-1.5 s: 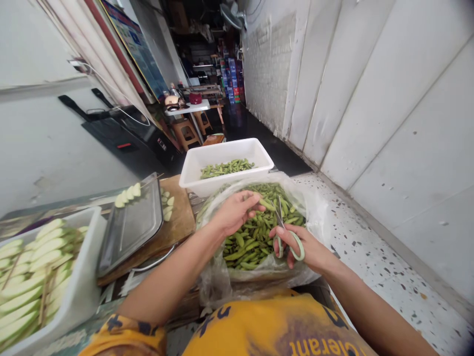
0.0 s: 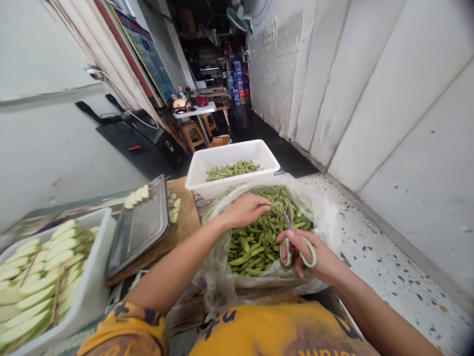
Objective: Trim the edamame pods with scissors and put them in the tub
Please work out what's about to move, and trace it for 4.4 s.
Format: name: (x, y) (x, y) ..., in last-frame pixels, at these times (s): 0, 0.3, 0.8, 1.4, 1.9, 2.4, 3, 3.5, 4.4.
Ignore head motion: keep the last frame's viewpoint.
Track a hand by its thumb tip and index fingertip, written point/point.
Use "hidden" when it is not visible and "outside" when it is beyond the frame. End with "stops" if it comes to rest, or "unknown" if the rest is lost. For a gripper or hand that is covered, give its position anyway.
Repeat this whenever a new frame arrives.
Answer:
scissors with pale green handles: (293, 235) (293, 236) (291, 237) (291, 236) (289, 237) (288, 236) (288, 240) (292, 245) (289, 244)
green edamame pod: (275, 205) (276, 211) (277, 218) (277, 224) (268, 207) (269, 212) (252, 195) hidden hidden
left hand: (269, 207)/(272, 211) (274, 212)/(272, 225) (278, 217)/(273, 233) (281, 224)/(274, 233) (275, 212)/(269, 210) (279, 216)/(273, 216) (256, 194)/(254, 194) (248, 214)/(252, 211) (251, 211)/(253, 213)
right hand: (285, 230)/(279, 243) (283, 231)/(281, 245) (280, 233)/(282, 246) (277, 238)/(289, 252) (278, 233)/(276, 247) (276, 235)/(280, 249) (276, 241)/(281, 253) (280, 244)/(281, 256) (280, 242)/(279, 252)

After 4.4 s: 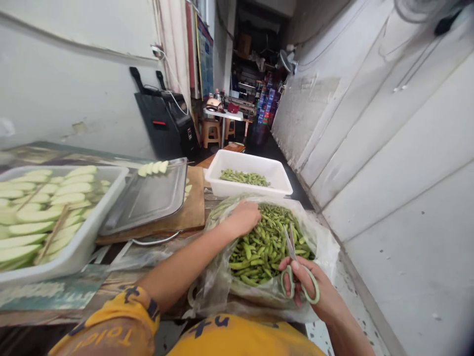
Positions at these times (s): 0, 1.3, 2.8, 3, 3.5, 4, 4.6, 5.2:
scissors with pale green handles: (295, 264) (280, 247) (287, 252) (289, 252) (292, 249) (295, 250) (288, 247) (289, 250)
green edamame pod: hidden (273, 225) (281, 224) (283, 226) (274, 220) hidden hidden hidden
green edamame pod: hidden hidden hidden hidden hidden hidden (281, 226) (275, 215)
left hand: (258, 222)/(257, 225) (280, 227)/(273, 226) (285, 225)/(277, 220) (288, 229)/(280, 224) (278, 219)/(275, 216) (267, 237)/(269, 236) (280, 228)/(278, 226) (277, 218)/(273, 220)
right hand: (289, 259)/(280, 270) (268, 243)/(271, 259) (277, 244)/(272, 260) (280, 245)/(275, 258) (283, 241)/(277, 255) (291, 242)/(279, 254) (280, 240)/(275, 255) (280, 241)/(275, 256)

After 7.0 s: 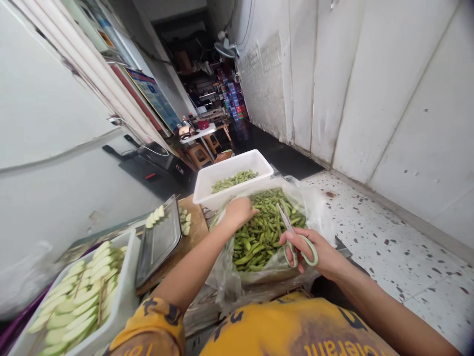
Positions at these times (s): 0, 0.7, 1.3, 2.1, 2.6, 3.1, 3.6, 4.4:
scissors with pale green handles: (293, 235) (276, 228) (274, 229) (274, 226) (274, 226) (278, 226) (286, 229) (281, 232)
green edamame pod: hidden (262, 211) (262, 215) (261, 209) (261, 208) (250, 203) hidden hidden
left hand: (258, 212)/(251, 214) (263, 212)/(265, 223) (264, 214)/(261, 224) (266, 208)/(264, 208) (267, 209)/(265, 212) (252, 204)/(250, 204) (234, 189)/(231, 182) (265, 212)/(269, 221)
right hand: (283, 232)/(281, 247) (262, 228)/(272, 241) (262, 231)/(277, 244) (261, 226)/(271, 238) (260, 225)/(272, 239) (266, 223)/(270, 237) (275, 225)/(277, 240) (267, 235)/(279, 246)

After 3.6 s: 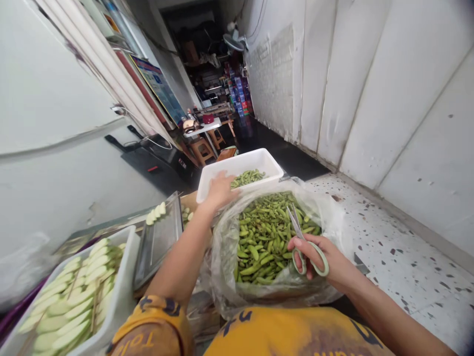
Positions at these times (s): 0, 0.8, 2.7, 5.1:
scissors with pale green handles: (302, 241) (295, 243) (288, 230) (324, 254)
green edamame pod: hidden (273, 226) (276, 216) hidden
left hand: (242, 190)/(238, 181) (278, 220)/(281, 229) (278, 211)/(270, 210) (195, 237)/(200, 230)
right hand: (291, 237)/(289, 251) (280, 246)/(291, 258) (276, 239)/(286, 251) (311, 262)/(304, 257)

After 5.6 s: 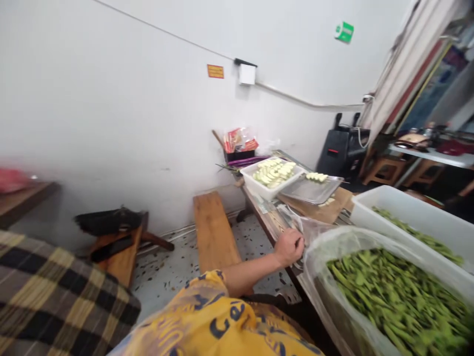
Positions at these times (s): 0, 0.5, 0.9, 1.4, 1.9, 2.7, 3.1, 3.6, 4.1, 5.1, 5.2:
scissors with pale green handles: outside outside outside outside outside (428, 342) (436, 341) (426, 327) (424, 338) outside outside
green edamame pod: hidden hidden hidden hidden hidden (414, 308) (430, 293) (430, 298) (417, 295) hidden hidden
green edamame pod: hidden hidden hidden hidden hidden hidden hidden hidden hidden outside (468, 326)
left hand: (303, 240)/(306, 244) (298, 229)/(303, 230) (359, 263)/(354, 265) unknown

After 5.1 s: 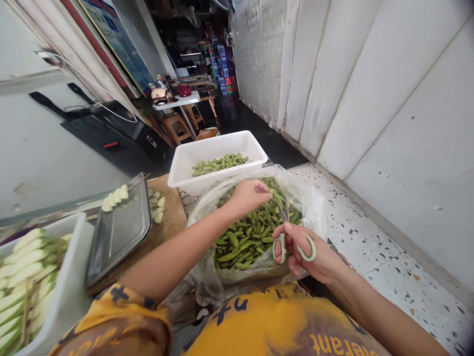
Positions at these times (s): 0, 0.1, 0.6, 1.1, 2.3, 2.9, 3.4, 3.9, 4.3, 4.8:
scissors with pale green handles: (290, 232) (286, 230) (257, 231) (258, 229) (272, 233) (302, 224) (297, 225) (278, 223) stops
green edamame pod: (276, 197) (262, 192) (243, 204) (247, 211) (254, 217) hidden hidden hidden hidden hidden
green edamame pod: hidden hidden hidden hidden hidden hidden (265, 212) (258, 210) (258, 218) (253, 204)
left hand: (272, 196)/(269, 194) (266, 195)/(264, 190) (246, 204)/(241, 204) (252, 211)/(246, 212) (263, 215)/(255, 223) (275, 223)/(266, 226) (269, 211)/(262, 219) (260, 211)/(252, 226) (262, 216)/(252, 230) (258, 200)/(251, 205)
right hand: (283, 222)/(275, 236) (276, 225)/(271, 236) (242, 231)/(245, 239) (244, 232)/(251, 240) (259, 243)/(268, 248) (293, 220)/(285, 226) (285, 223)/(281, 229) (267, 228)/(269, 234) (259, 233)/(274, 244) (263, 224)/(264, 236)

